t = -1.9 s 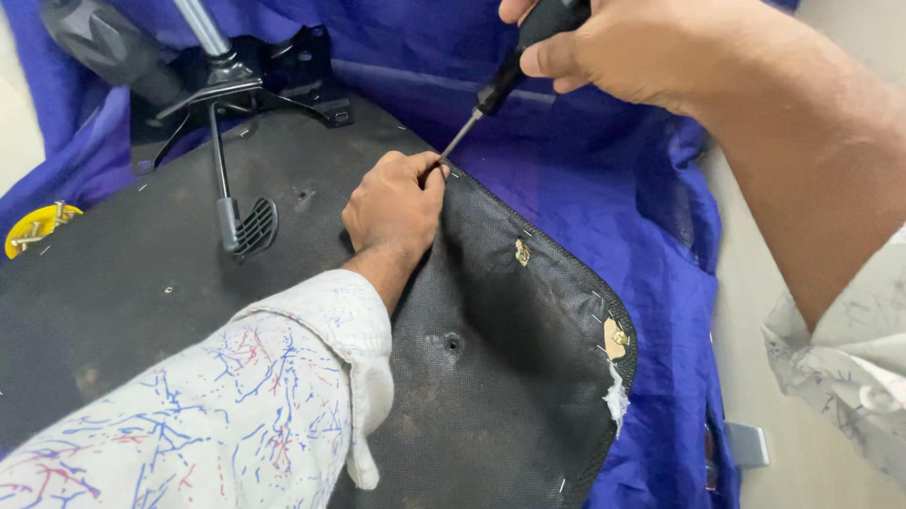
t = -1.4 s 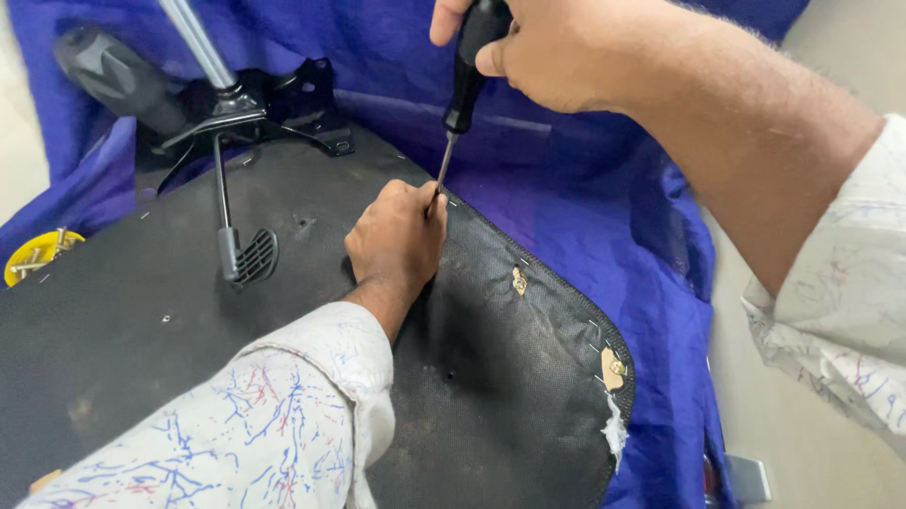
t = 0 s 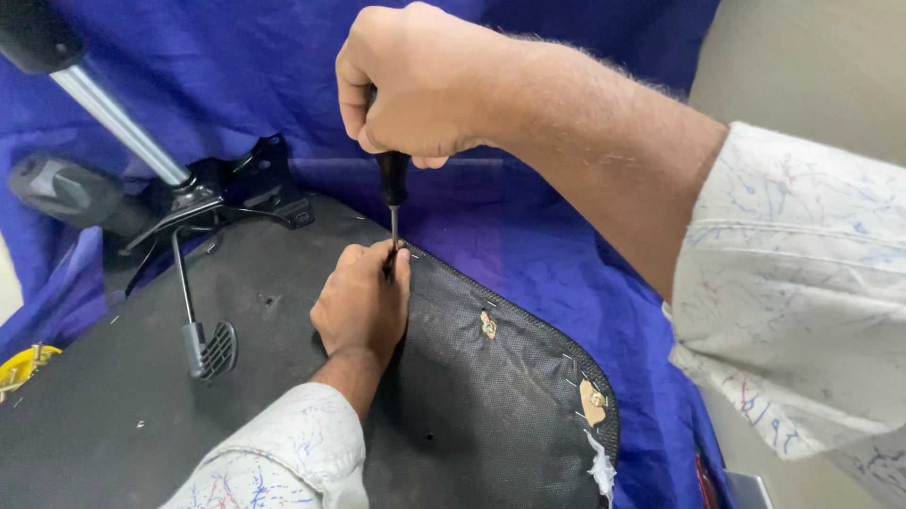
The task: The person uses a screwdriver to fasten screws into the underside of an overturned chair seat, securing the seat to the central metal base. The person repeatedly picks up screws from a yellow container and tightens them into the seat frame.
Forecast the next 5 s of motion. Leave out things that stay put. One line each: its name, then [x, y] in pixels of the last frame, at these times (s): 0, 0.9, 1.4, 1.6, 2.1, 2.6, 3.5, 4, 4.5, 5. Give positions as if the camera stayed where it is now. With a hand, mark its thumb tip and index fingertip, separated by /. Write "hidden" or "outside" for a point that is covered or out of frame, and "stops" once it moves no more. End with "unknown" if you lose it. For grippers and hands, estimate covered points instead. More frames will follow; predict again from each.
black-handled screwdriver: [392, 175] [383, 189] [391, 179] [402, 177] [390, 170] [390, 173] [376, 197] [396, 179] [380, 178] [381, 168]
right hand: [403, 127]/[387, 137] [290, 102]/[337, 86] [330, 123]/[358, 120] [367, 111]/[390, 120] [344, 123]/[368, 113] [353, 127]/[368, 114] [361, 181]/[330, 131] [387, 160]/[354, 126] [331, 147]/[352, 117] [360, 123]/[353, 106]

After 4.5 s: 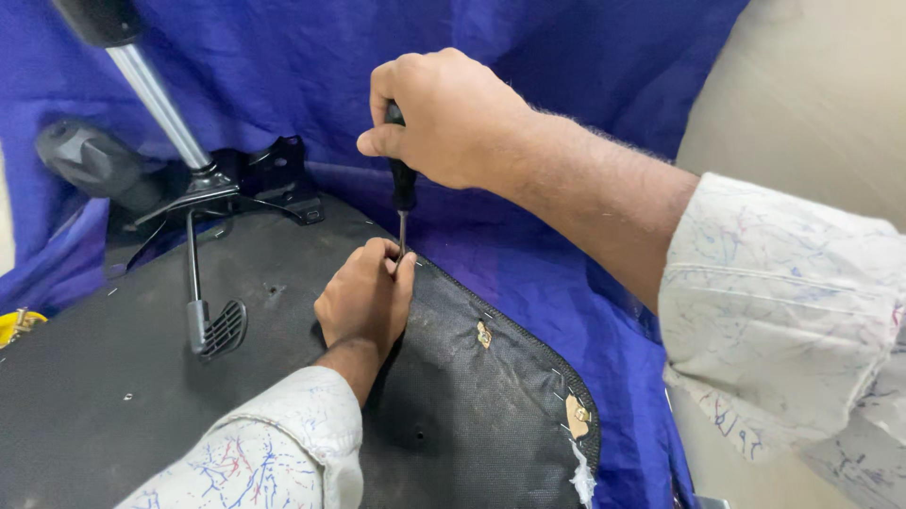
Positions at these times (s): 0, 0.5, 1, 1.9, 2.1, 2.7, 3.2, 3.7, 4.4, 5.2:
black-handled screwdriver: [403, 181] [407, 172] [402, 173] [419, 169] [426, 169] [409, 174] [406, 172] [409, 183] [416, 171] [423, 177]
right hand: [362, 147]/[385, 122] [394, 129]/[388, 112] [399, 149]/[366, 134] [410, 126]/[412, 115] [405, 117]/[439, 133] [375, 124]/[419, 119] [373, 127]/[403, 126] [394, 141]/[378, 139] [407, 126]/[406, 132] [376, 95]/[433, 137]

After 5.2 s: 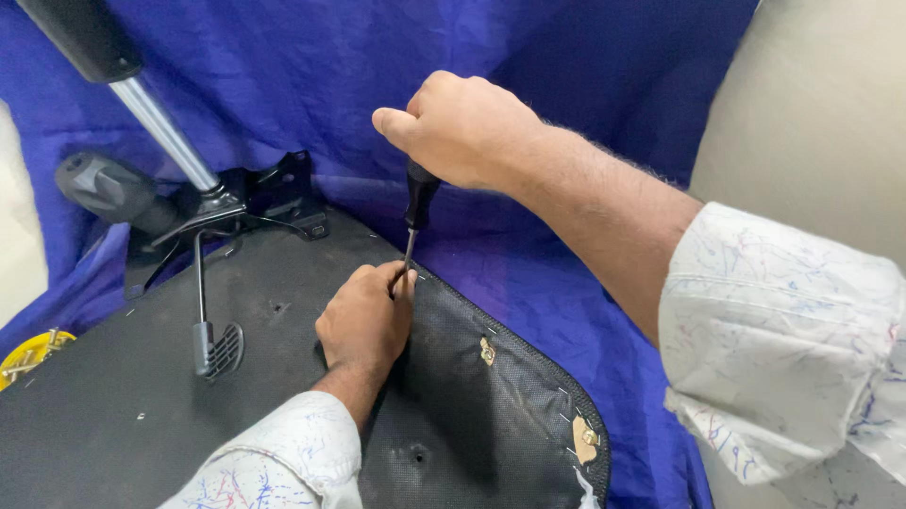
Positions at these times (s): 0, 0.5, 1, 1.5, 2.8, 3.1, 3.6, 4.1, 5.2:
black-handled screwdriver: [419, 198] [413, 193] [409, 198] [421, 199] [405, 203] [411, 202] [416, 203] [411, 202] [410, 214]
right hand: [368, 119]/[428, 157] [390, 139]/[399, 143] [404, 164]/[386, 149] [410, 172]/[403, 150] [395, 174]/[375, 165] [373, 142]/[414, 156] [382, 158]/[414, 164] [444, 176]/[387, 172] [381, 181]/[398, 167]

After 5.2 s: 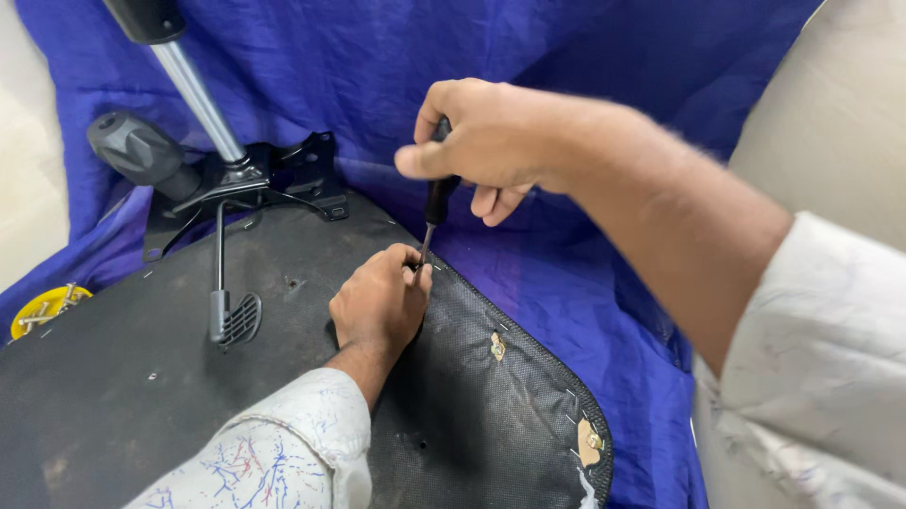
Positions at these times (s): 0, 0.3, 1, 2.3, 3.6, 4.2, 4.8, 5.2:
right hand: [414, 161]/[429, 150] [450, 153]/[443, 150] [437, 159]/[450, 166] [417, 150]/[465, 169] [415, 170]/[433, 160] [403, 160]/[442, 172] [436, 166]/[451, 171] [454, 180]/[434, 165]

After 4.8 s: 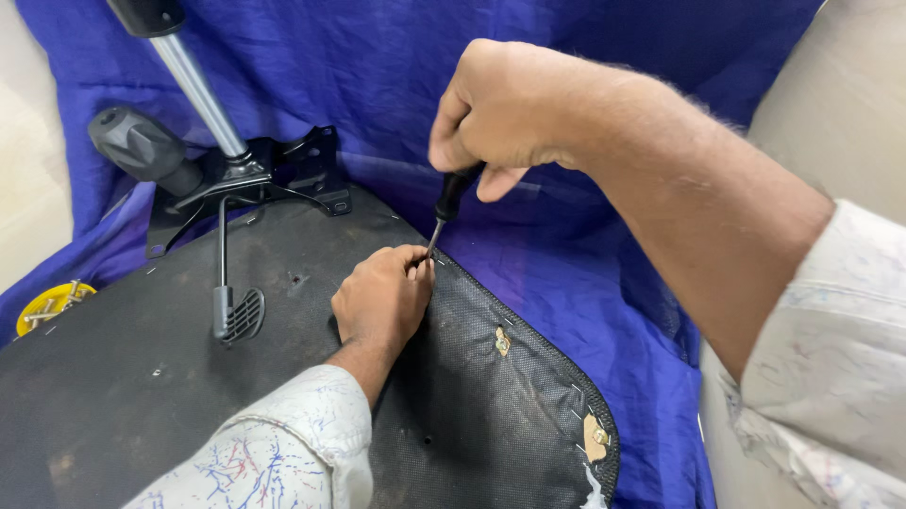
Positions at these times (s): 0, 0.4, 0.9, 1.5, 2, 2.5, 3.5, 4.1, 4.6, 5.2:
left hand: [426, 259]/[426, 257] [430, 256]/[428, 257] [430, 256]/[427, 255] [430, 259]/[424, 256] [424, 263]/[422, 259] [425, 263]/[423, 258] [428, 260]/[423, 255] [477, 224]/[433, 184] [506, 126]/[495, 132] [486, 121]/[473, 104]
right hand: [438, 154]/[453, 159] [456, 167]/[436, 153] [425, 149]/[449, 147] [416, 133]/[450, 128] [417, 119]/[481, 164] [441, 156]/[457, 162] [433, 179]/[436, 168] [440, 169]/[435, 153] [384, 112]/[392, 102] [361, 118]/[394, 128]

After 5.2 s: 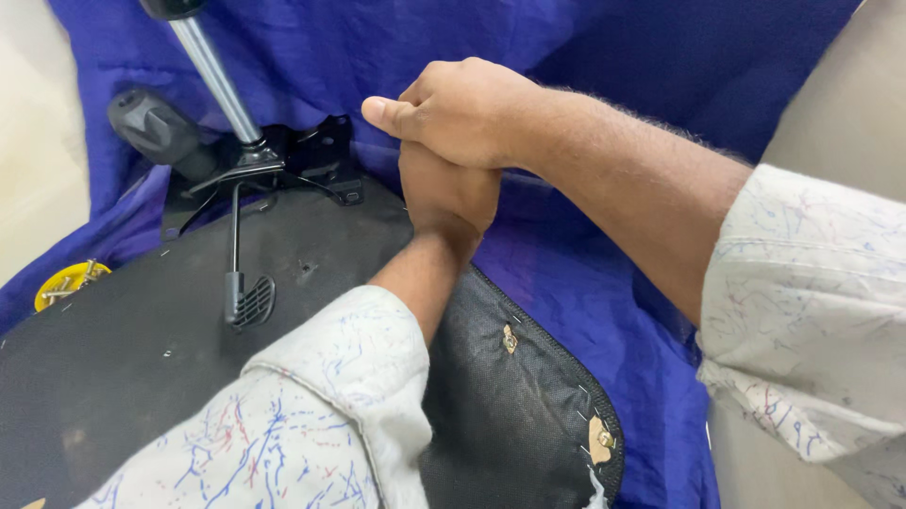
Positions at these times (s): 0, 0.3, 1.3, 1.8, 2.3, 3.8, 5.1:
black-handled screwdriver: hidden hidden hidden [408, 225] outside outside outside
black chair seat: [337, 353] [337, 353] [337, 353] [337, 353] [310, 431] [379, 427] [453, 361]
left hand: [493, 117]/[481, 100] [473, 106]/[485, 111] [497, 226]/[480, 179] outside/[252, 468] outside [195, 388]/[193, 315] [286, 424]/[230, 361]
right hand: [369, 111]/[402, 122] [371, 109]/[407, 125] [392, 156]/[369, 147] [368, 136]/[375, 140] [494, 507]/[515, 497] outside outside

